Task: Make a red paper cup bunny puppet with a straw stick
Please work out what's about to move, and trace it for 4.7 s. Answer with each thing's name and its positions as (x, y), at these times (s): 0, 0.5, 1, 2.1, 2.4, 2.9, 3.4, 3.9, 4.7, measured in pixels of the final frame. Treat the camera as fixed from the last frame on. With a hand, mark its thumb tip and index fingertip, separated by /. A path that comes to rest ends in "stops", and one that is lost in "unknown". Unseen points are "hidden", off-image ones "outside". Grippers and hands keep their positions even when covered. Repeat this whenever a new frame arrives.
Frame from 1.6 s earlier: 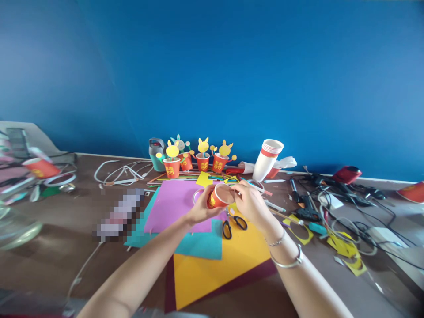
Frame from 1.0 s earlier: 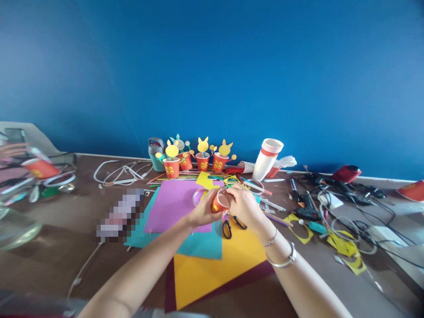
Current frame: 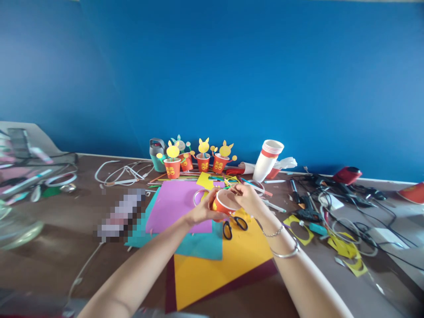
red paper cup: (226, 202) (226, 203) (227, 204) (222, 201) (223, 203) (222, 200) (222, 199) (214, 190) (223, 204)
thin wooden stick: (233, 189) (234, 191) (235, 193) (231, 194) hidden hidden hidden (241, 178) (242, 205)
left hand: (227, 218)/(226, 194) (226, 219)/(226, 194) (227, 218)/(228, 194) (228, 212)/(224, 190) (230, 214)/(228, 192) (226, 214)/(218, 178) (226, 212)/(219, 179) (221, 200)/(214, 182) (219, 215)/(224, 183)
right hand: (228, 194)/(233, 197) (226, 197)/(230, 198) (226, 195)/(236, 200) (232, 193)/(232, 202) (231, 194)/(230, 200) (231, 194)/(228, 201) (230, 194)/(228, 199) (246, 184)/(240, 181) (225, 195)/(224, 199)

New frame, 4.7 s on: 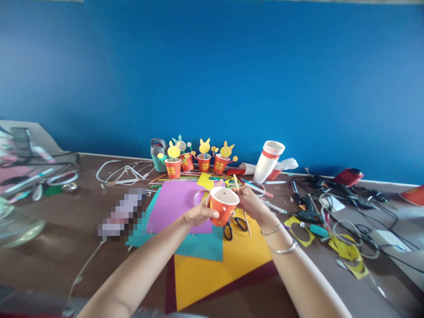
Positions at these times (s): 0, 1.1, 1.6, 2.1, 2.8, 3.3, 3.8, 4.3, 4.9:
red paper cup: (223, 204) (224, 211) (222, 201) (219, 198) (221, 197) (228, 213) (227, 212) (227, 207) (217, 193)
thin wooden stick: (242, 206) (245, 206) (252, 215) (244, 204) (234, 192) hidden hidden hidden (242, 183)
left hand: (220, 216)/(225, 184) (217, 226)/(231, 190) (220, 218)/(226, 190) (219, 210)/(221, 188) (223, 211)/(220, 189) (227, 220)/(228, 202) (228, 218)/(229, 203) (222, 209)/(228, 201) (221, 199)/(216, 183)
right hand: (225, 196)/(225, 200) (227, 202)/(230, 204) (230, 196)/(239, 199) unknown

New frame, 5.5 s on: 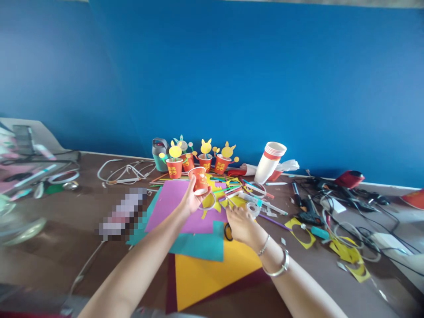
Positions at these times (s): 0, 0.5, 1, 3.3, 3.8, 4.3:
black-handled scissors: (229, 226) (224, 213) (212, 208) (211, 206) (214, 202) (209, 213)
right hand: (237, 226)/(228, 211) (235, 213)/(228, 202) (218, 209)/(213, 198) (216, 209)/(208, 207) (214, 208)/(208, 208) (217, 213)/(209, 205)

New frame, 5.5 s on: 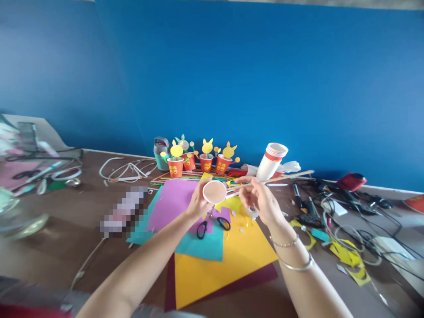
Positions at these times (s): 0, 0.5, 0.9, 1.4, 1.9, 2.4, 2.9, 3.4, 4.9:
red paper cup: (214, 193) (219, 196) (218, 197) (222, 203) (222, 205) (221, 203) (222, 201) (209, 180) (189, 173)
thin wooden stick: (272, 180) (256, 204) (248, 207) (247, 209) (249, 209) (243, 210) (233, 203) hidden (229, 201)
left hand: (216, 197)/(210, 181) (221, 202)/(219, 186) (222, 204)/(218, 187) (226, 211)/(223, 192) (227, 211)/(222, 192) (228, 212)/(220, 192) (228, 209)/(220, 189) (210, 175)/(213, 175) (181, 163)/(189, 162)
right hand: (250, 178)/(238, 187) (230, 191)/(235, 200) (226, 191)/(232, 205) (227, 195)/(222, 201) (227, 192)/(231, 207) (221, 195)/(225, 205) (229, 202)/(228, 207) unknown

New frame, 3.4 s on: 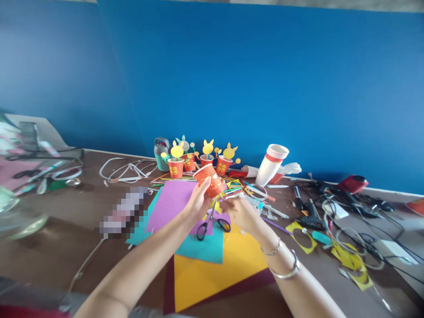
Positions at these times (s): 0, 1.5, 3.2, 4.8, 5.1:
red paper cup: (209, 181) (189, 174) (185, 171) (190, 170) (196, 174)
thin wooden stick: hidden (229, 202) (217, 191) (229, 178) hidden
left hand: (210, 176)/(214, 176) (181, 163)/(189, 163) (181, 164)/(187, 164) (190, 167)/(190, 163) (193, 165)/(201, 167)

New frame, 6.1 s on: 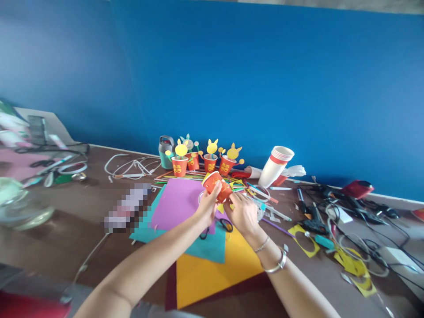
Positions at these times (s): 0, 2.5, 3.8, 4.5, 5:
red paper cup: (217, 186) (213, 183) (219, 188) (218, 180) (202, 178)
left hand: (222, 181)/(222, 184) (217, 181)/(214, 179) (226, 199)/(214, 178) (224, 189)/(215, 176) (208, 183)/(201, 170)
right hand: (229, 201)/(227, 205) (222, 200)/(227, 205) (229, 198)/(232, 176) (233, 189)/(232, 184) (242, 199)/(238, 198)

